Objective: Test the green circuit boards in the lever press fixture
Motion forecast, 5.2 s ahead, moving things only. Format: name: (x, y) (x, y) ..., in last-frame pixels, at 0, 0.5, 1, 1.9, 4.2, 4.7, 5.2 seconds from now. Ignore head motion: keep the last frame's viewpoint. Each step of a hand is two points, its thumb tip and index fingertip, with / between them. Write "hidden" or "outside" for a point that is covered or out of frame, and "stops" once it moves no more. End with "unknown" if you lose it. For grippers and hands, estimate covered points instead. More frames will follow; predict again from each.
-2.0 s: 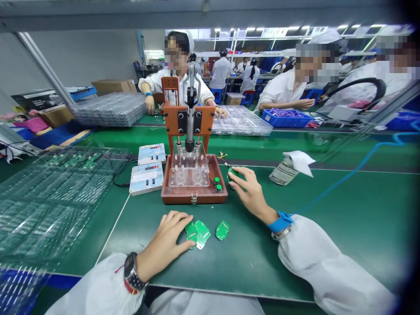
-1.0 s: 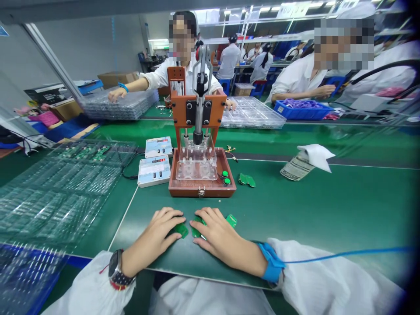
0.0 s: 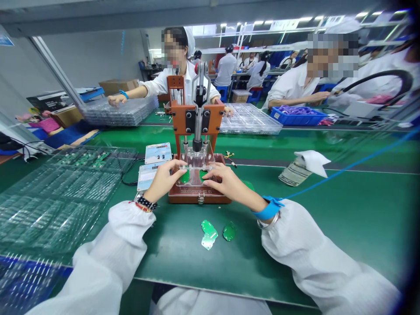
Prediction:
red-handled press lever: (201, 67) (201, 67) (197, 68) (196, 122) hidden hidden (172, 110)
handful of green circuit boards: hidden hidden hidden hidden (104, 155) (103, 164) (133, 187)
left hand: (185, 169)/(187, 167) (190, 180)/(192, 171) (189, 181)/(191, 165) (167, 184)/(170, 156) (109, 157)/(107, 154) (107, 166)/(107, 157) unknown
right hand: (204, 182)/(202, 181) (219, 154)/(215, 155) (199, 44)/(198, 67) (198, 134)/(190, 136) unknown

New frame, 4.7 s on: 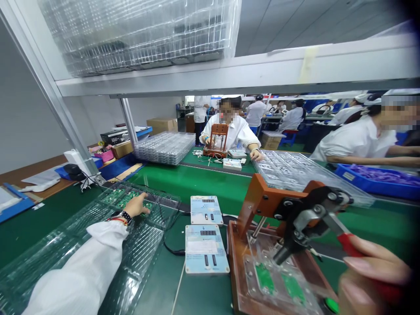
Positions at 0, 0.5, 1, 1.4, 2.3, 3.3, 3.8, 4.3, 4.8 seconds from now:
green circuit board: (264, 278) (264, 278) (264, 278) (264, 278) (264, 278) (267, 280) (287, 309) (359, 314) outside
handful of green circuit boards: (142, 207) (176, 261) outside outside outside outside stops

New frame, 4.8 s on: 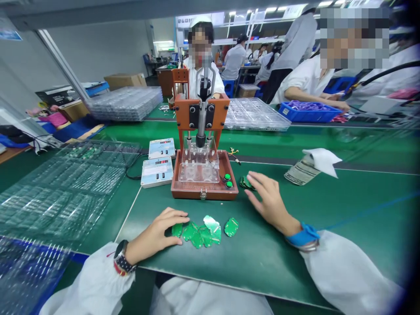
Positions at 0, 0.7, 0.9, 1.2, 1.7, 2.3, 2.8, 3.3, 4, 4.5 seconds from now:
red-handled press lever: (206, 58) (206, 58) (206, 58) (206, 58) (206, 58) (206, 58) (206, 58) (203, 4) (199, 123) (201, 117)
green circuit board: (177, 229) (190, 170) stops
green circuit board: (189, 232) (191, 228) (190, 226) (193, 224) (214, 172) (207, 171) stops
left hand: (184, 240)/(190, 220) (198, 177)/(197, 165) (193, 176)/(195, 166) (193, 176)/(193, 165) (179, 172)/(181, 164) (168, 169)/(170, 163) (169, 173)/(171, 166) (155, 170)/(158, 165) (173, 179)/(172, 149) (162, 178)/(162, 146)
right hand: (245, 194)/(241, 181) (189, 238)/(181, 229) (190, 236)/(181, 231) (190, 234)/(186, 228) (214, 173)/(206, 170) (206, 176)/(206, 173) (211, 175)/(210, 173) (188, 16)/(185, 6) (193, 131)/(189, 144) (190, 132)/(188, 142)

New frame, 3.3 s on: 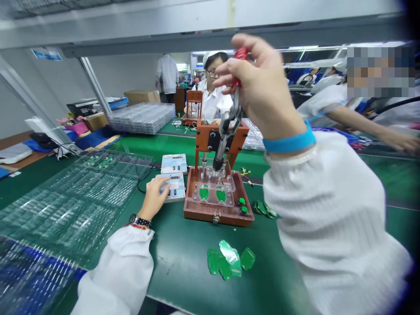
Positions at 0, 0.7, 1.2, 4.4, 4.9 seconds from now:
red-handled press lever: (240, 60) (226, 153) (228, 147) hidden hidden
left hand: (168, 186)/(171, 180) (184, 196)/(184, 165) (173, 194)/(175, 161) (110, 162)/(108, 159) (114, 159)/(113, 160)
right hand: (222, 63)/(220, 55) (220, 160)/(217, 173) (217, 159)/(215, 170) unknown

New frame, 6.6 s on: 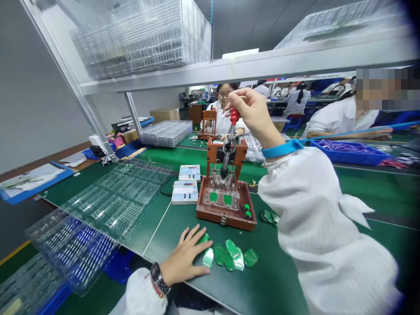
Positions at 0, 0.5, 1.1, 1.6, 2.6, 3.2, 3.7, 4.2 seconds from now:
green circuit board: (213, 197) (213, 197) (213, 197) (214, 198) (247, 212) (265, 218) hidden hidden
small pile of green circuit boards: (269, 218) (269, 218) (269, 218) (269, 218) (269, 218) (268, 218) (278, 199) (282, 181)
left hand: (208, 276)/(213, 242) (214, 276)/(215, 236) (215, 263)/(215, 236) (223, 276)/(215, 240) (216, 268)/(216, 241) (214, 267)/(214, 243) unknown
right hand: (228, 96)/(225, 103) (240, 191)/(236, 187) (224, 202)/(221, 196) (214, 202)/(212, 195) (246, 221)/(237, 207) (259, 222)/(255, 210) (271, 195)/(272, 198) (275, 179)/(282, 181)

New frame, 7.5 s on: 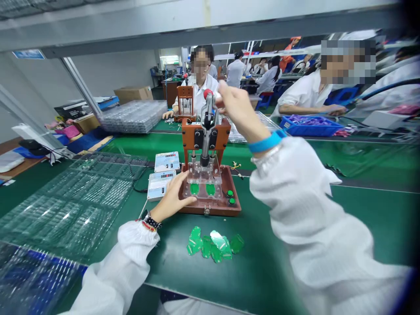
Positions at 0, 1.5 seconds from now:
red-handled press lever: (208, 94) (206, 151)
left hand: (195, 196)/(190, 172) (169, 195)/(173, 168)
right hand: (230, 76)/(212, 102) (204, 162)/(196, 161)

